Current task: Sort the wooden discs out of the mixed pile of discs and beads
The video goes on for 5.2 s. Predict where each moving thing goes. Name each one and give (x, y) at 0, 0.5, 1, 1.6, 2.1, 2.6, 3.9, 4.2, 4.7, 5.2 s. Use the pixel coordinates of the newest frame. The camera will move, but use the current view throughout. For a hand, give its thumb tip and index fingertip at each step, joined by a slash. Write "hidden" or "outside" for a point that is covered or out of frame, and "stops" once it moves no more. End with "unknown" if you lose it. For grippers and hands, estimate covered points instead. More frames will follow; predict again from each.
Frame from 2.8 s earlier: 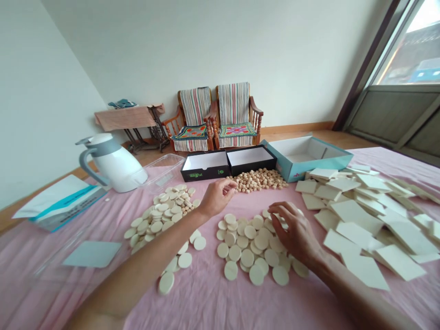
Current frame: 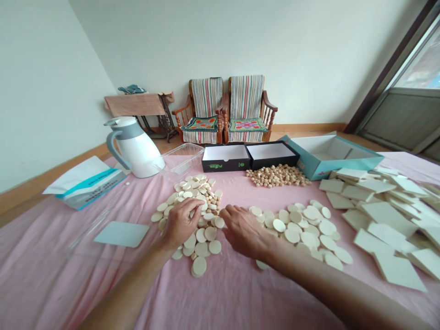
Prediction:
round wooden disc: (219, 222) (257, 213) hidden hidden hidden hidden hidden hidden hidden hidden
small wooden bead: hidden hidden hidden hidden hidden hidden hidden hidden (216, 200) (268, 162)
right hand: (228, 227)/(223, 222) (260, 219)/(256, 216) (241, 232)/(231, 229) (271, 227)/(264, 224) (236, 220)/(226, 216) (255, 194)/(250, 196) (247, 194)/(241, 190) (257, 177)/(251, 176) (223, 205)/(219, 207) (271, 172)/(265, 171)

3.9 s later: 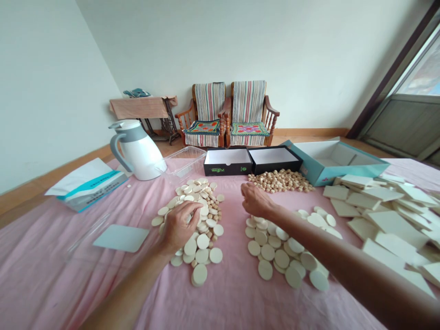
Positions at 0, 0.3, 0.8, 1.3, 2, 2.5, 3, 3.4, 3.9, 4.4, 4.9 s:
small wooden bead: hidden hidden (218, 204) (271, 167) hidden hidden hidden hidden hidden hidden hidden
small wooden bead: hidden hidden hidden hidden hidden hidden (216, 214) (249, 179) hidden hidden hidden
right hand: (249, 199)/(243, 195) (259, 182)/(254, 181) (225, 210)/(221, 212) (274, 177)/(268, 176) (225, 215)/(217, 213) (262, 183)/(257, 182) (225, 222)/(216, 217) (257, 190)/(250, 188) (230, 219)/(224, 222) (232, 201)/(227, 199) (220, 208)/(214, 206)

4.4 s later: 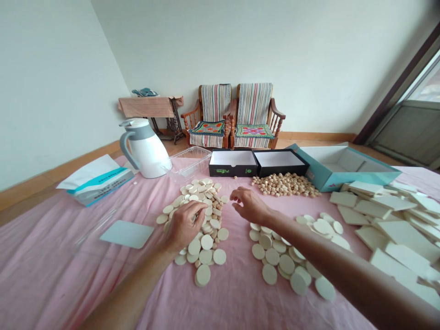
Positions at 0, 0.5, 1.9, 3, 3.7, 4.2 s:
round wooden disc: (224, 199) hidden (228, 210) (233, 209) (234, 210) hidden
left hand: (203, 210)/(209, 209) (203, 210)/(209, 209) (202, 211)/(208, 209) (203, 210)/(209, 207) (235, 211)/(235, 215) (242, 208)/(244, 202)
right hand: (237, 203)/(232, 201) (224, 209)/(219, 206) (222, 197)/(216, 195) (270, 209)/(262, 209) (308, 215)/(298, 213) (308, 216)/(298, 213)

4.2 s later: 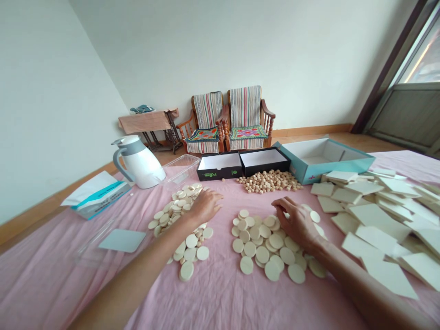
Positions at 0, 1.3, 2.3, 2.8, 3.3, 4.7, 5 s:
small wooden bead: hidden hidden (215, 205) (238, 176) hidden hidden hidden
left hand: (223, 208)/(226, 203) (201, 203)/(208, 201) (213, 206)/(217, 210) (237, 180)/(240, 178) (204, 210)/(208, 212) (204, 206)/(210, 207) (212, 203)/(218, 204)

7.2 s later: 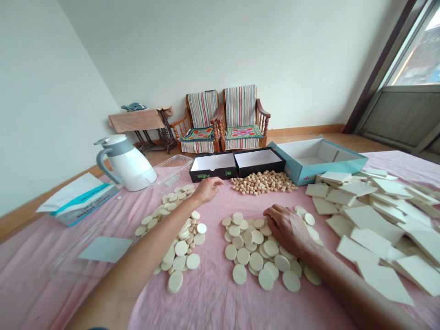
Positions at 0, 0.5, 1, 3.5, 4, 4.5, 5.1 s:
mixed pile of wooden discs and beads: (172, 231) (163, 234) (166, 229) (169, 224) stops
left hand: (218, 188)/(225, 186) (180, 296)/(199, 244) (202, 236)/(211, 218) (166, 211)/(169, 211) (166, 211)/(169, 211) (163, 210)/(167, 209) (238, 275)/(232, 224)
right hand: (269, 216)/(266, 220) (268, 218)/(266, 219) (268, 218)/(265, 219) (222, 200)/(219, 201) (228, 197)/(223, 198) (215, 247)/(217, 232) (247, 233)/(247, 229)

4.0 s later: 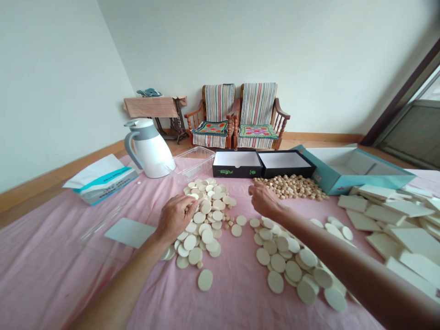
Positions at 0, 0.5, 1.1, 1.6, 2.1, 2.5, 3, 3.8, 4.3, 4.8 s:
pile of wooden discs: (300, 257) (300, 257) (300, 257) (328, 263) stops
round wooden disc: (236, 230) (236, 230) (236, 230) (236, 230) (237, 230) (237, 230) (237, 230) (271, 244) stops
round wooden disc: (241, 220) (241, 220) (241, 220) (241, 220) (241, 220) (242, 220) (251, 225) (268, 233) stops
small wooden bead: hidden hidden hidden hidden hidden hidden hidden (235, 221) (263, 196) hidden
left hand: (196, 203)/(197, 203) (196, 202)/(198, 201) (286, 283)/(273, 226) (326, 298)/(296, 221) (284, 244)/(283, 229) (248, 229)/(247, 224) (238, 235)/(242, 235) (236, 222)/(240, 223) (260, 199)/(265, 200) (242, 203)/(247, 207)
right hand: (257, 197)/(250, 197) (250, 247)/(250, 232) (282, 237)/(280, 233) (296, 230)/(292, 226) (304, 216)/(298, 215) (301, 218)/(296, 218) stops

